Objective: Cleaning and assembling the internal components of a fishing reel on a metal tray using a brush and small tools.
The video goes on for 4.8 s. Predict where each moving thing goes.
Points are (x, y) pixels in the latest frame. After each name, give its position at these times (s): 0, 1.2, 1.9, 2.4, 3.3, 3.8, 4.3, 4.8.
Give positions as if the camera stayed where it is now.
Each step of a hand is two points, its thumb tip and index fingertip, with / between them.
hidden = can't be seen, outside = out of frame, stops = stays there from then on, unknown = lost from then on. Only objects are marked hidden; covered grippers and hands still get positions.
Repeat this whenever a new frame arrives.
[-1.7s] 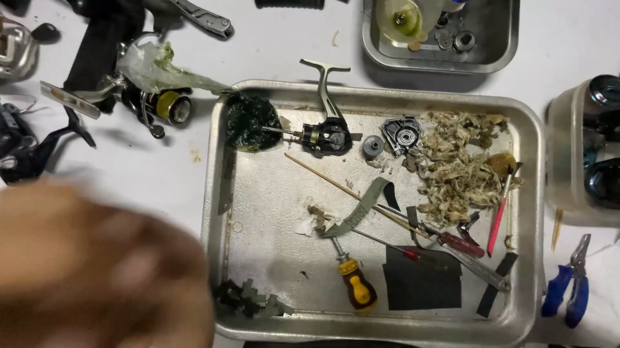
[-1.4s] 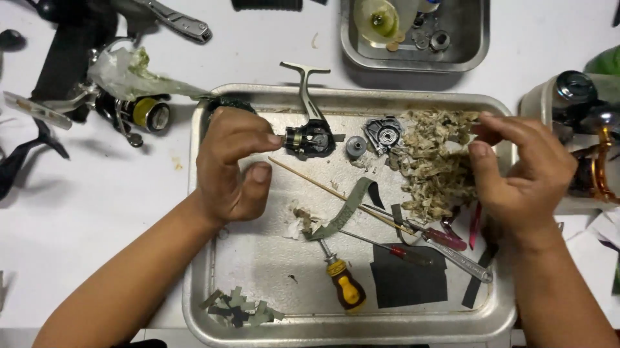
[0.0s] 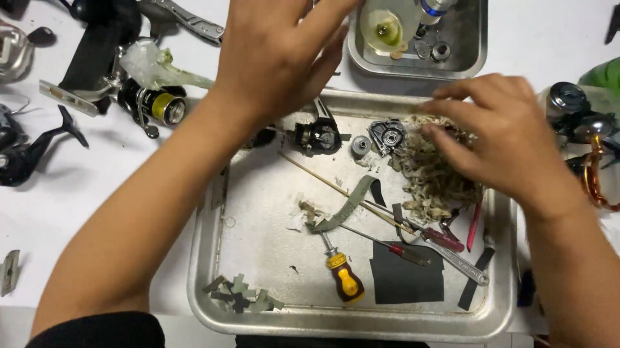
black reel side cover: (387, 136) (390, 134) (395, 127) stops
round metal drive gear with shaft: (361, 146) (361, 146) (361, 146) (361, 146) (373, 142) (409, 121) (402, 127) (375, 141)
right hand: (426, 134)/(425, 111) (400, 150)/(394, 111) (395, 155)/(409, 107) (402, 143)/(416, 100) (377, 143)/(375, 132) (426, 117)/(417, 109) (416, 123)/(407, 119) (390, 134)/(379, 128)

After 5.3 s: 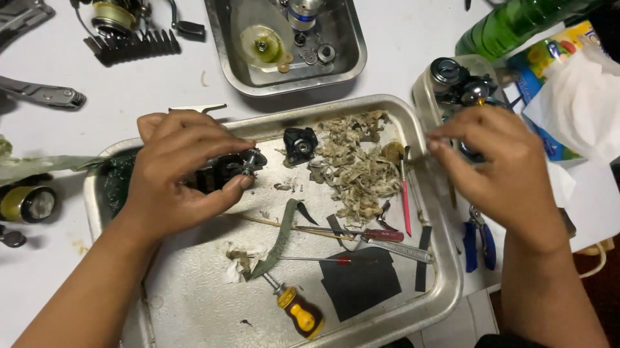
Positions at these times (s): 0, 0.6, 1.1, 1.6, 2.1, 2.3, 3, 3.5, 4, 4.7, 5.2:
round metal drive gear with shaft: (252, 160) (242, 152) (236, 146) (236, 144) (237, 145) (237, 145) (242, 148) (255, 151) (257, 151) (261, 151) (260, 154)
small pink-handled brush: (406, 193) (407, 193) (454, 178) (440, 155) (442, 154) (452, 146) (486, 143) (353, 151) (341, 153) (334, 173) (326, 170)
left hand: (252, 181)/(248, 147) (247, 169)/(236, 138) (241, 162)/(232, 133) (241, 160)/(231, 132) (240, 159)/(231, 132) (240, 159)/(231, 132) (243, 170)/(234, 136) (257, 171)/(247, 141) (259, 172)/(249, 140) (260, 176)/(251, 140) (260, 174)/(259, 142)
right hand: (437, 141)/(433, 137) (414, 205)/(406, 198) (441, 178)/(446, 176) (415, 156)/(423, 151) (417, 154)/(426, 149) (428, 147)/(436, 147) (475, 139)/(484, 134) (341, 148)/(350, 144) (328, 142)/(336, 142) (324, 163)/(333, 158) (316, 157)/(328, 154)

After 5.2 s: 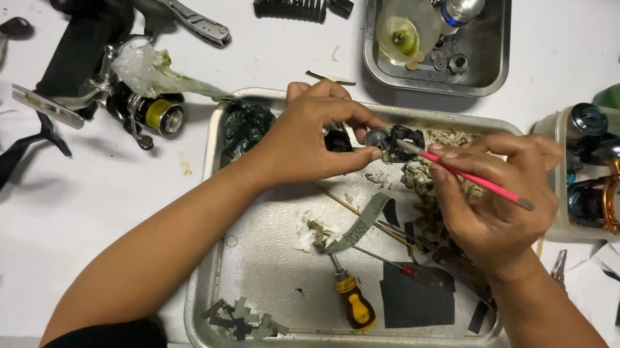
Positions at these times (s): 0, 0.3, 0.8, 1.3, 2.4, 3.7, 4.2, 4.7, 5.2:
round metal drive gear with shaft: (377, 139) (376, 135) (376, 134) (374, 126) (369, 110) (381, 133) (347, 143) (335, 148) (329, 147)
small pink-handled brush: (463, 175) (477, 169) (476, 172) hidden (500, 250) (500, 250) hidden hidden hidden
left hand: (378, 157)/(384, 128) (378, 149)/(379, 126) (378, 148)/(378, 125) (367, 151)/(373, 112) (362, 137)/(365, 99) (358, 155)/(384, 77) (319, 181)/(322, 130) (320, 173)/(309, 133) (316, 175)/(308, 137)

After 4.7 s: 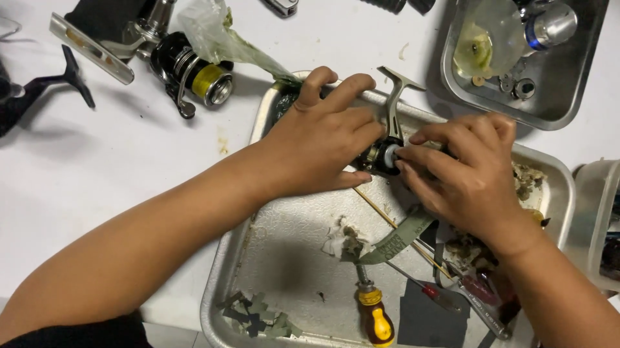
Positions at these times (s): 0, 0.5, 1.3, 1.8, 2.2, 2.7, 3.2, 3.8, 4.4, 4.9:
round metal drive gear with shaft: (392, 156) (387, 154) (383, 153) (384, 153) (396, 156) (411, 166) hidden hidden (465, 195) (451, 197)
open reel body with silver foot: (386, 153) (383, 153) (383, 152) (383, 152) (393, 154) (419, 159) (428, 171) (431, 169) (457, 180) (451, 187)
left hand: (367, 179)/(368, 134) (363, 180)/(363, 137) (361, 180)/(363, 139) (360, 181)/(364, 140) (368, 182)/(389, 137) (389, 147)/(406, 146) (395, 165)/(415, 157) (401, 153)/(414, 155) (466, 216)/(524, 158) (450, 212)/(507, 174)
right hand: (397, 161)/(405, 151) (393, 150)/(401, 152) (397, 147)/(391, 150) (392, 153)/(390, 150) (402, 164)/(405, 154) (414, 183)/(428, 153) (407, 192)/(440, 172) (420, 182)/(435, 155) (457, 207)/(480, 175) (448, 208)/(496, 177)

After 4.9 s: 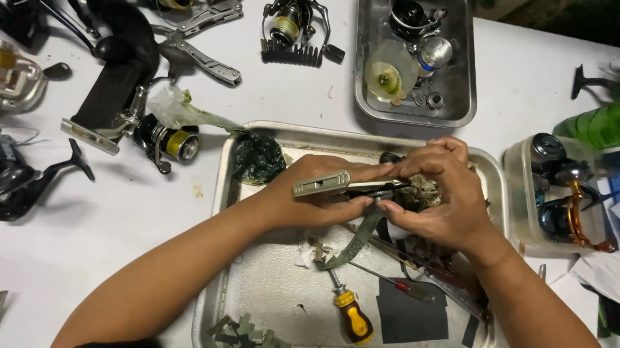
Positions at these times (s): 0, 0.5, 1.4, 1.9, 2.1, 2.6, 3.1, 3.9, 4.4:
round metal drive gear with shaft: (379, 196) (379, 171) (376, 168) (374, 170) (376, 168) (377, 166) (379, 176) (383, 183) (392, 172)
open reel body with silver foot: (373, 188) (370, 166) (370, 166) (368, 168) (370, 166) (371, 163) (370, 170) (374, 177) (375, 167)
left hand: (367, 205)/(392, 167) (364, 186)/(377, 143) (366, 185)/(371, 162) (362, 187)/(369, 167) (362, 187)/(369, 153) (366, 184)/(368, 147) (361, 193)/(374, 142) (362, 194)/(376, 158) (361, 186)/(371, 144)
right hand: (382, 207)/(404, 173) (380, 183)/(391, 170) (379, 171)/(385, 167) (378, 174)/(383, 169) (379, 171)/(384, 168) (382, 173)/(388, 167) (386, 184)/(394, 178) (388, 190)/(394, 186) (399, 181)/(404, 172)

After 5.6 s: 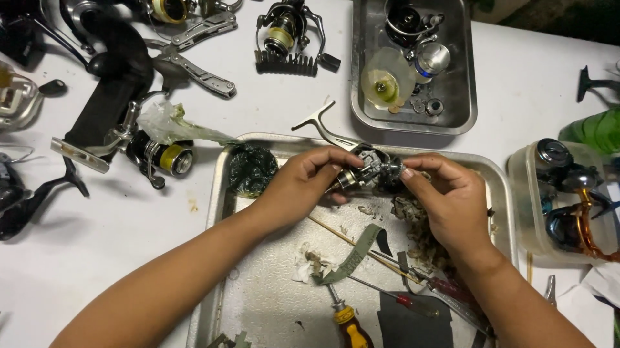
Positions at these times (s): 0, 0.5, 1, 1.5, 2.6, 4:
round metal drive gear with shaft: (393, 170) (385, 176) (378, 181) (372, 184) (378, 179) (373, 177)
left hand: (333, 168)/(353, 161) (331, 166)/(354, 154) (362, 198)/(365, 169) (358, 193)/(363, 178) (356, 187)/(359, 175) (357, 184)/(362, 172)
right hand: (403, 174)/(404, 164) (393, 183)/(393, 174) (389, 184)/(393, 174) (382, 187)/(384, 176) (389, 185)/(390, 177) (382, 181)/(384, 173)

